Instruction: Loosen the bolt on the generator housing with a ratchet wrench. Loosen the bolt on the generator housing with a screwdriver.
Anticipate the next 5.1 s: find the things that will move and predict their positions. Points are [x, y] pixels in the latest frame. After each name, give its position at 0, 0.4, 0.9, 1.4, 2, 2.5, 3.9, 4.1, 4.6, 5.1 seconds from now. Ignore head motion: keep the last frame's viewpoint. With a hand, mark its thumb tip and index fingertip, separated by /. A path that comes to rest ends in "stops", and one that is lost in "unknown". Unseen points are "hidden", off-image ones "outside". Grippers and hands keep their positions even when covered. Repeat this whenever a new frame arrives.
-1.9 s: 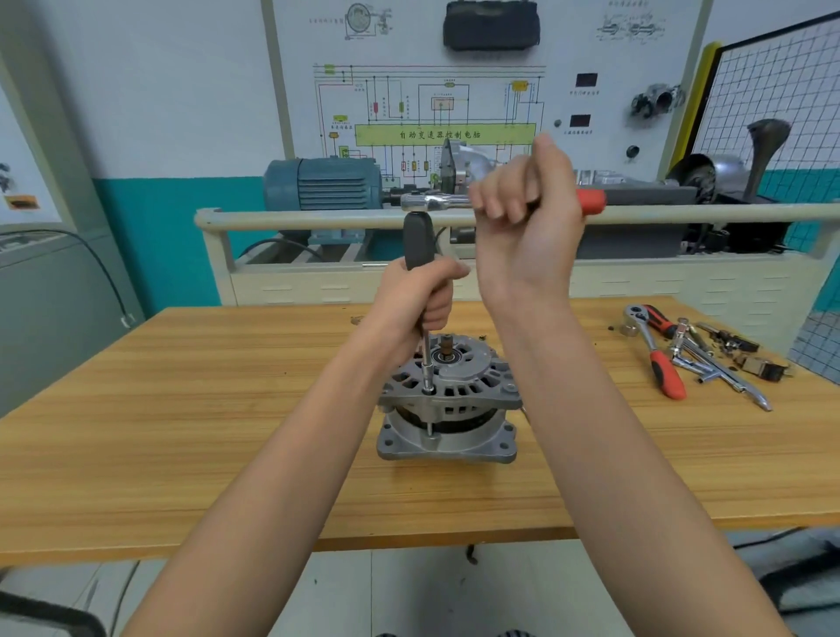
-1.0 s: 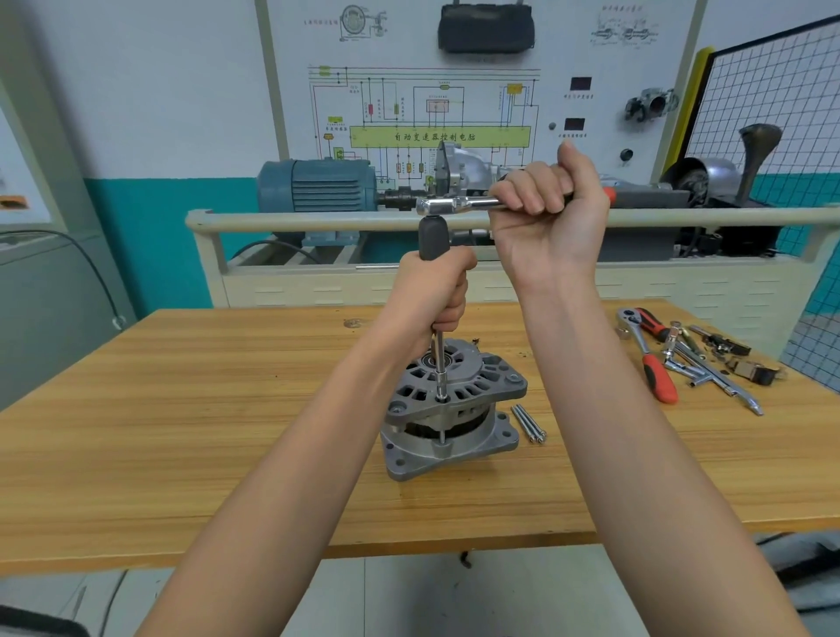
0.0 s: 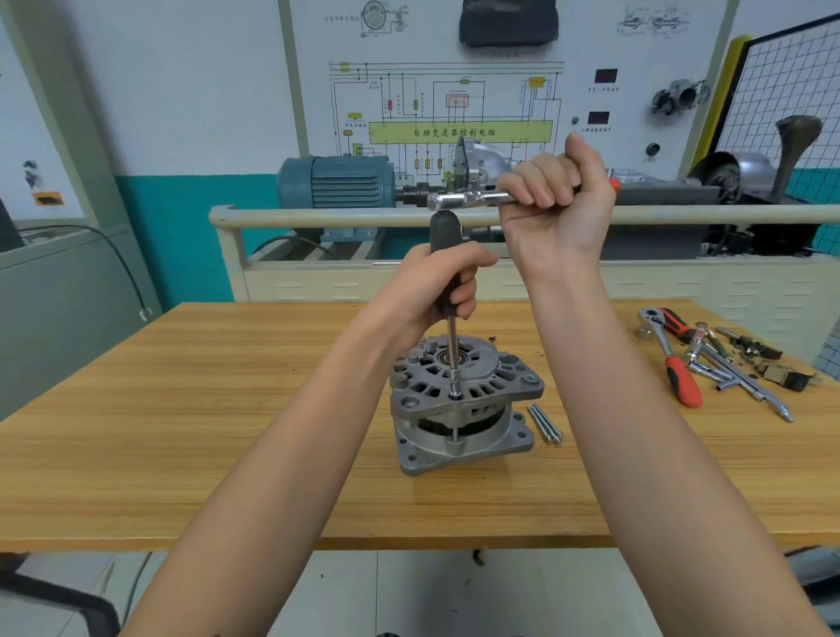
red-handled ratchet wrench: [520, 196] [527, 202] [513, 193] [537, 194] [611, 191] [618, 188] [489, 209] [498, 215] [533, 227] [562, 233]
black-handled socket screwdriver: [449, 297] [445, 298] [445, 299] [466, 301] [522, 302] [514, 300] [412, 294] [416, 295] [436, 289] [471, 299]
left hand: [493, 262]/[462, 276] [478, 257]/[445, 263] [484, 258]/[447, 268] [486, 266]/[496, 298] [482, 347]/[497, 344] [473, 373]/[482, 371] [427, 293]/[425, 329] [433, 295]/[427, 332] [447, 290]/[432, 325] [406, 314]/[432, 318]
right hand: [558, 139]/[579, 188] [551, 142]/[558, 195] [509, 133]/[533, 173] [563, 124]/[580, 174] [648, 119]/[660, 173] [662, 117]/[668, 171] [427, 394]/[428, 388] [429, 390]/[430, 386] [434, 277]/[440, 264] [469, 223]/[468, 255]

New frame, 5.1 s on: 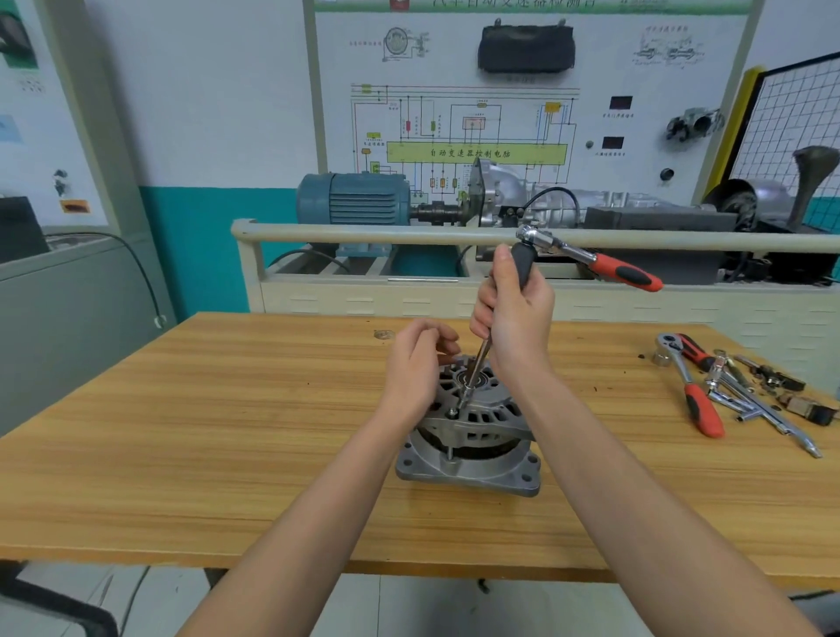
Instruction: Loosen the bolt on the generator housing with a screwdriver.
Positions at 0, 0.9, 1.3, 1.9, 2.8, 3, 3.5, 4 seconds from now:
red-handled ratchet wrench: [591, 260] [553, 230] [566, 227] [571, 221] [560, 219] [560, 223] [560, 224] [589, 101]
black-handled socket screwdriver: [496, 322] [463, 320] [473, 322] [478, 325] [475, 323] [474, 319] [465, 319] [466, 319]
left hand: [428, 334]/[455, 339] [490, 364]/[483, 372] [496, 334]/[476, 376] [500, 334]/[479, 376] [507, 336]/[491, 366] [504, 312]/[486, 319] [491, 300]/[472, 322] [491, 300]/[476, 323]
right hand: [497, 247]/[494, 278] [434, 258]/[442, 275] [492, 201]/[501, 238] [479, 209]/[488, 218] [475, 211]/[498, 217] [465, 202]/[471, 206] [464, 234]/[469, 196] [468, 132]/[483, 124]

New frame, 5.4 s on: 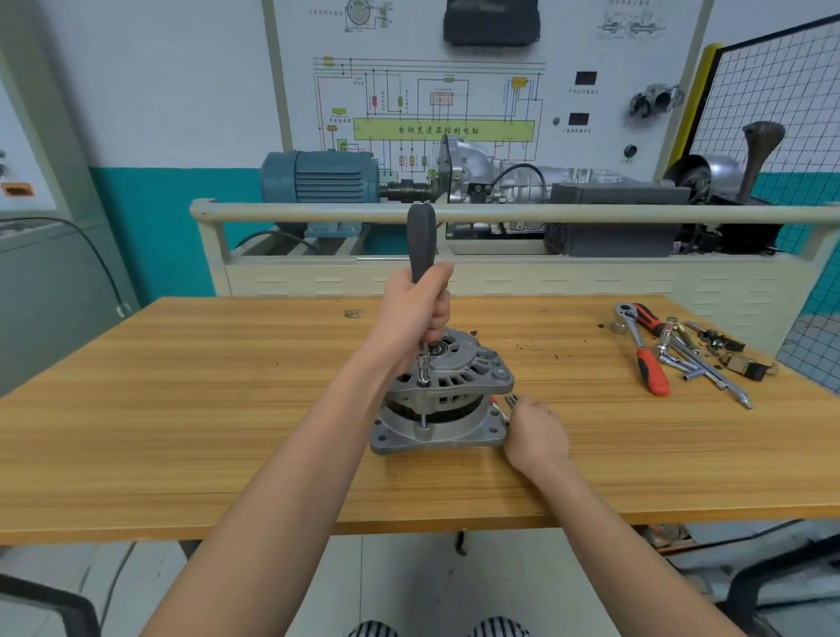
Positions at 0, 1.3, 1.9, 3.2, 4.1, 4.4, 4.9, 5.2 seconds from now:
red-handled ratchet wrench: [503, 408] [484, 438] [484, 438] [484, 438] hidden hidden hidden hidden
left hand: [449, 267]/[431, 291] [453, 297]/[456, 279] [440, 290]/[448, 270] [416, 291]/[422, 264] [430, 297]/[406, 265] [422, 297]/[427, 276] [433, 310]/[437, 283] [428, 324]/[418, 293]
right hand: [516, 425]/[520, 411] [424, 337]/[408, 347] [409, 336]/[387, 345] [396, 342]/[391, 333] [385, 342]/[400, 329] [401, 338]/[403, 330] [398, 342]/[398, 332] [394, 345]/[396, 337]

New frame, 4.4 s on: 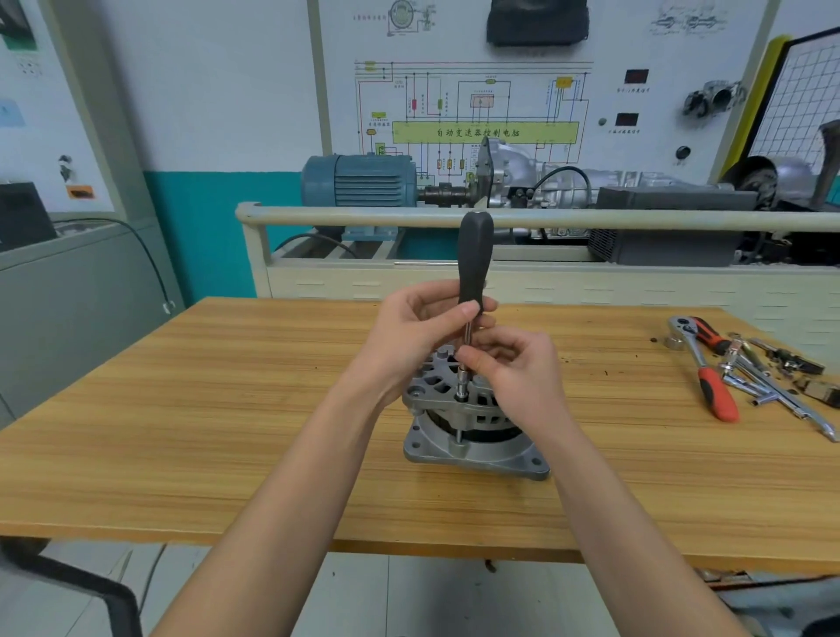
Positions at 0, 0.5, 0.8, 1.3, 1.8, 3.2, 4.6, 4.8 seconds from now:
left hand: [479, 309]/[484, 287] [490, 324]/[495, 295] [484, 338]/[474, 306] [478, 311]/[482, 281] [475, 301]/[482, 279] [477, 295]/[489, 273] [478, 295]/[492, 274] [484, 302]/[469, 278]
right hand: [452, 351]/[457, 344] [449, 355]/[450, 345] [445, 359]/[447, 351] [452, 356]/[449, 354] [447, 357]/[438, 349] stops

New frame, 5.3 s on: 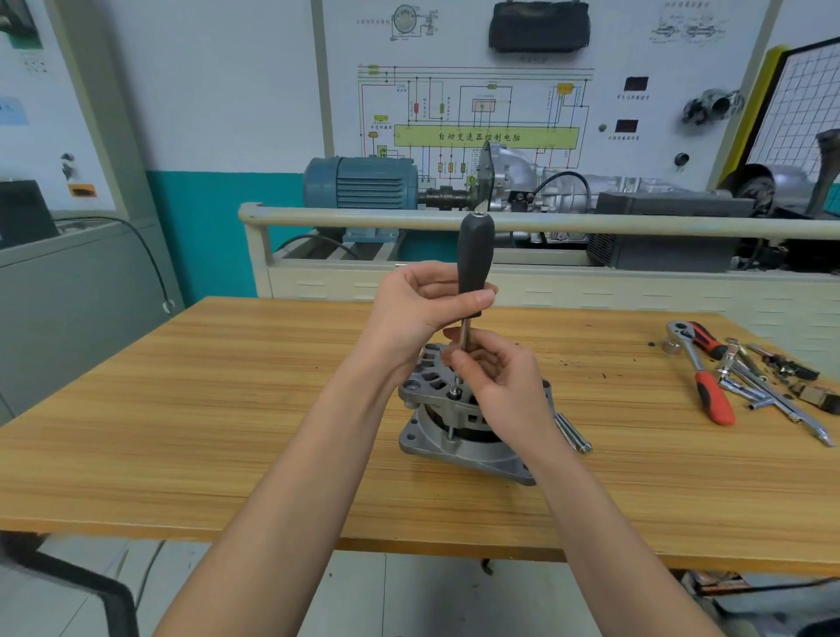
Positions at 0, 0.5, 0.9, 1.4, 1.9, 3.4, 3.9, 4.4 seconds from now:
left hand: [490, 303]/[484, 278] [496, 300]/[490, 278] [496, 301]/[492, 279] [487, 295]/[496, 282] [486, 294]/[507, 284] [497, 300]/[475, 281] [495, 304]/[465, 285] [490, 311]/[468, 285]
right hand: [448, 355]/[441, 340] [456, 354]/[452, 338] [453, 355]/[449, 342] [452, 350]/[455, 338] [450, 354]/[455, 342] [442, 356]/[455, 351] [439, 358]/[447, 345] [442, 355]/[449, 346]

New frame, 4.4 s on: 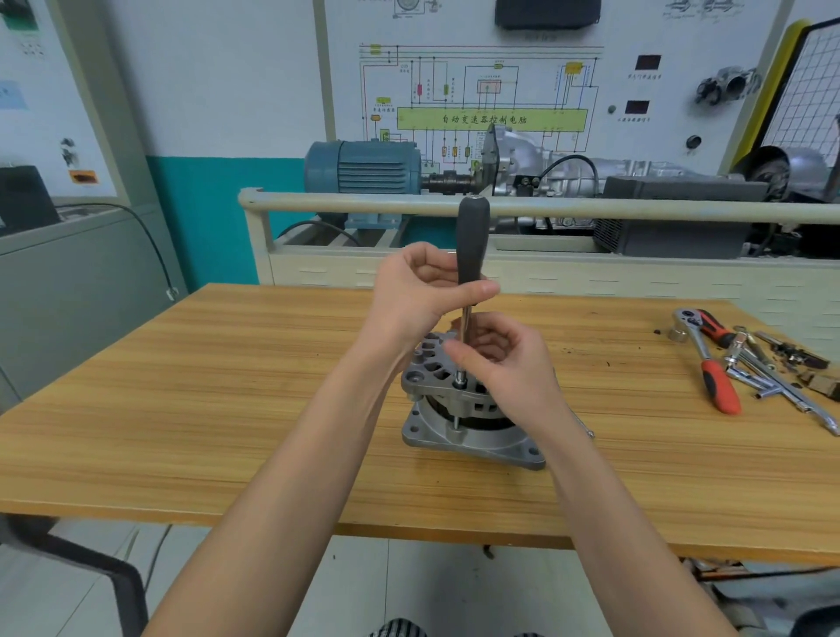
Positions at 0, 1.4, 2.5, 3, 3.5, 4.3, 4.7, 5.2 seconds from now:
left hand: [491, 297]/[468, 270] [488, 297]/[481, 270] [496, 298]/[478, 277] [489, 288]/[477, 260] [487, 282]/[488, 259] [505, 284]/[496, 255] [511, 290]/[499, 268] [490, 284]/[490, 264]
right hand: [441, 342]/[449, 332] [449, 340]/[443, 333] [454, 338]/[444, 330] [452, 337]/[442, 328] [458, 339]/[447, 334] [445, 345]/[449, 336] [442, 347]/[454, 336] [449, 341]/[450, 331]

